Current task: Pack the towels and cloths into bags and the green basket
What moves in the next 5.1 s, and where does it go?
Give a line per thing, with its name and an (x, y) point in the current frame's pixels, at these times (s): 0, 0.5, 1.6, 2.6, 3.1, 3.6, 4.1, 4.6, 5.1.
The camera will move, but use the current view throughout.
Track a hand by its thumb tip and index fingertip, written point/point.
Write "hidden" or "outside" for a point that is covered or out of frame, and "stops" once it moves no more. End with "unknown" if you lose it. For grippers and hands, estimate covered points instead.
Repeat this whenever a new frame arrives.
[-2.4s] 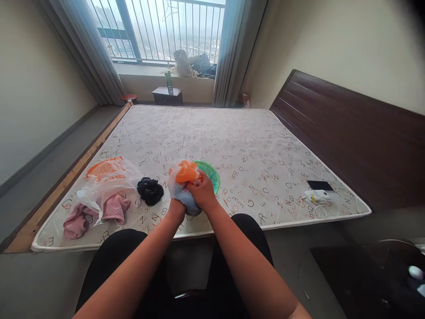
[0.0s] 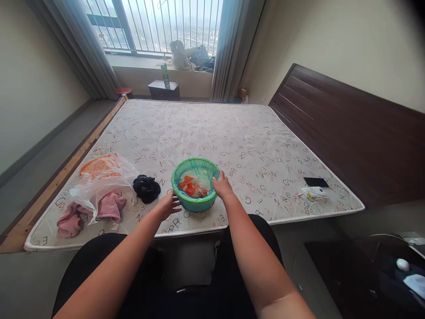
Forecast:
green plastic basket: (196, 186) (195, 185) (184, 189) (185, 188) (179, 191) (171, 188) (177, 190) stops
blue bag with red drawstring: (196, 180) (194, 180) (183, 185) (183, 188) (182, 192) (185, 191) (176, 188) (175, 187) (173, 185)
left hand: (176, 188)/(180, 194) (175, 191)/(172, 193) (179, 191)/(176, 185) (167, 181)/(168, 181) (171, 180)/(172, 177) (200, 214)/(204, 214) (142, 184)/(144, 182) (139, 179)/(136, 176) (147, 181)/(143, 170)
right hand: (214, 178)/(219, 170) (218, 185)/(220, 174) (204, 185)/(209, 174) (205, 179)/(204, 182) (199, 183)/(198, 185) (199, 185)/(196, 186) (205, 184)/(203, 181) (214, 173)/(215, 172) (203, 174)/(203, 171)

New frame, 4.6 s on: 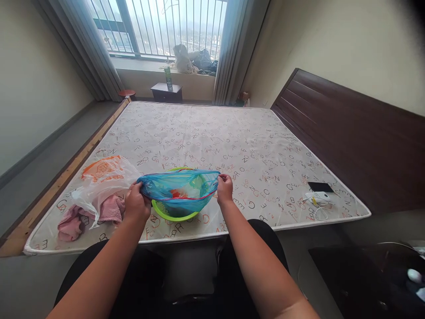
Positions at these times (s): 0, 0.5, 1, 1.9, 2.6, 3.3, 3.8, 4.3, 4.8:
blue bag with red drawstring: (180, 191) (178, 190) (170, 196) (181, 201) (179, 203) (187, 198) stops
left hand: (143, 182)/(140, 180) (152, 184)/(148, 174) (175, 187)/(175, 175) (163, 186)/(167, 178) (158, 183)/(160, 177) (154, 196)/(151, 193) (160, 203)/(158, 203) (173, 193)/(170, 194) (157, 184)/(154, 182)
right hand: (219, 177)/(220, 176) (208, 178)/(208, 175) (192, 203)/(190, 197) (225, 187)/(222, 181) (211, 196)/(211, 191) (231, 181)/(231, 178) (239, 172)/(233, 166) (181, 208)/(178, 197) (201, 194)/(197, 189)

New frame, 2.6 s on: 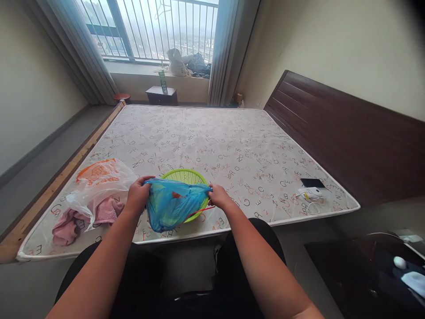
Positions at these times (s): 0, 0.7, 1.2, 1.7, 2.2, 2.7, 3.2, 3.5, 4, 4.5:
blue bag with red drawstring: (175, 202) (181, 196) (185, 195) (185, 196) (184, 197) (188, 192) (184, 194) (187, 193) (181, 197) (180, 200)
left hand: (153, 184)/(155, 178) (149, 196)/(146, 194) (154, 202)/(153, 202) (167, 192)/(164, 193) (152, 183)/(149, 182) (165, 193)/(163, 191) (154, 189)/(152, 187) (169, 196)/(168, 195) (168, 194)/(167, 190) (176, 196)/(175, 192)
right hand: (206, 195)/(205, 190) (223, 179)/(224, 176) (231, 170)/(225, 164) (176, 207)/(173, 196) (196, 192)/(191, 188) (166, 214)/(168, 207) (170, 203)/(172, 187) (165, 211)/(164, 209) (175, 198)/(171, 188) (179, 192)/(174, 192)

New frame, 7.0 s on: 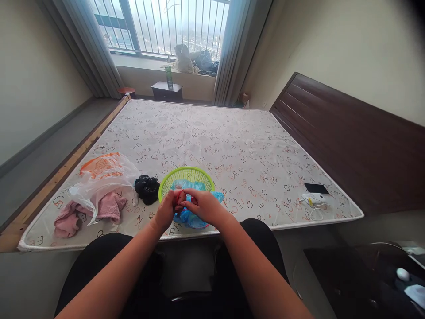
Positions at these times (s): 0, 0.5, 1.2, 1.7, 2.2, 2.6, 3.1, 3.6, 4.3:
blue bag with red drawstring: (194, 204) (194, 202) (191, 204) (190, 204) (191, 203) (189, 203) (190, 202) (187, 203) (188, 197)
left hand: (172, 188)/(178, 205) (188, 197)/(187, 190) (197, 209)/(199, 211) (203, 210)/(203, 215) (196, 196)/(193, 203) (195, 194)/(192, 200) (189, 188)/(186, 194) (191, 192)/(188, 197) (185, 186)/(184, 190)
right hand: (182, 204)/(180, 195) (202, 180)/(204, 183) (193, 190)/(185, 185) (191, 188)/(184, 187) (201, 179)/(200, 174) (195, 195)/(195, 196) (197, 196)/(195, 192) (191, 196)/(185, 192) (179, 203)/(180, 206)

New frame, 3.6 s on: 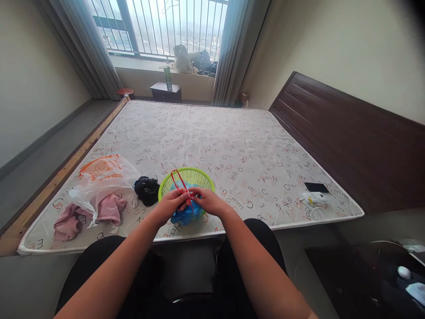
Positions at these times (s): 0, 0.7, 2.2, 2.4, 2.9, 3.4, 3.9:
blue bag with red drawstring: (187, 205) (188, 198) (188, 199) (189, 200) (189, 204) (192, 195) (191, 196)
left hand: (190, 193)/(188, 199) (184, 187)/(184, 192) (186, 203)/(187, 205) (183, 196)/(185, 197) (192, 203)/(196, 202) (189, 206)/(191, 210) (185, 197)/(184, 201)
right hand: (191, 197)/(185, 193) (179, 205)/(180, 207) (192, 191)/(191, 188) (190, 193)/(190, 191) (190, 187)/(185, 192) (232, 168)/(226, 175) (205, 181)/(203, 177)

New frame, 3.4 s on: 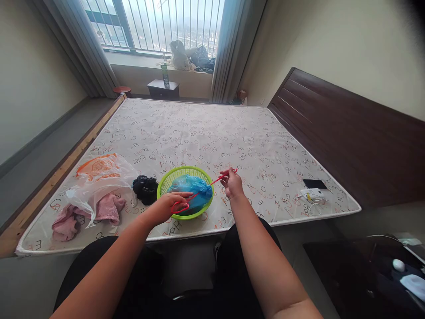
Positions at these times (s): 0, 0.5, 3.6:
blue bag with red drawstring: (191, 193) (190, 194) (162, 165)
left hand: (188, 205)/(190, 209) (184, 195)/(183, 199) (112, 220)/(103, 216)
right hand: (231, 165)/(225, 173) (204, 179)/(202, 175) (204, 190)/(202, 179)

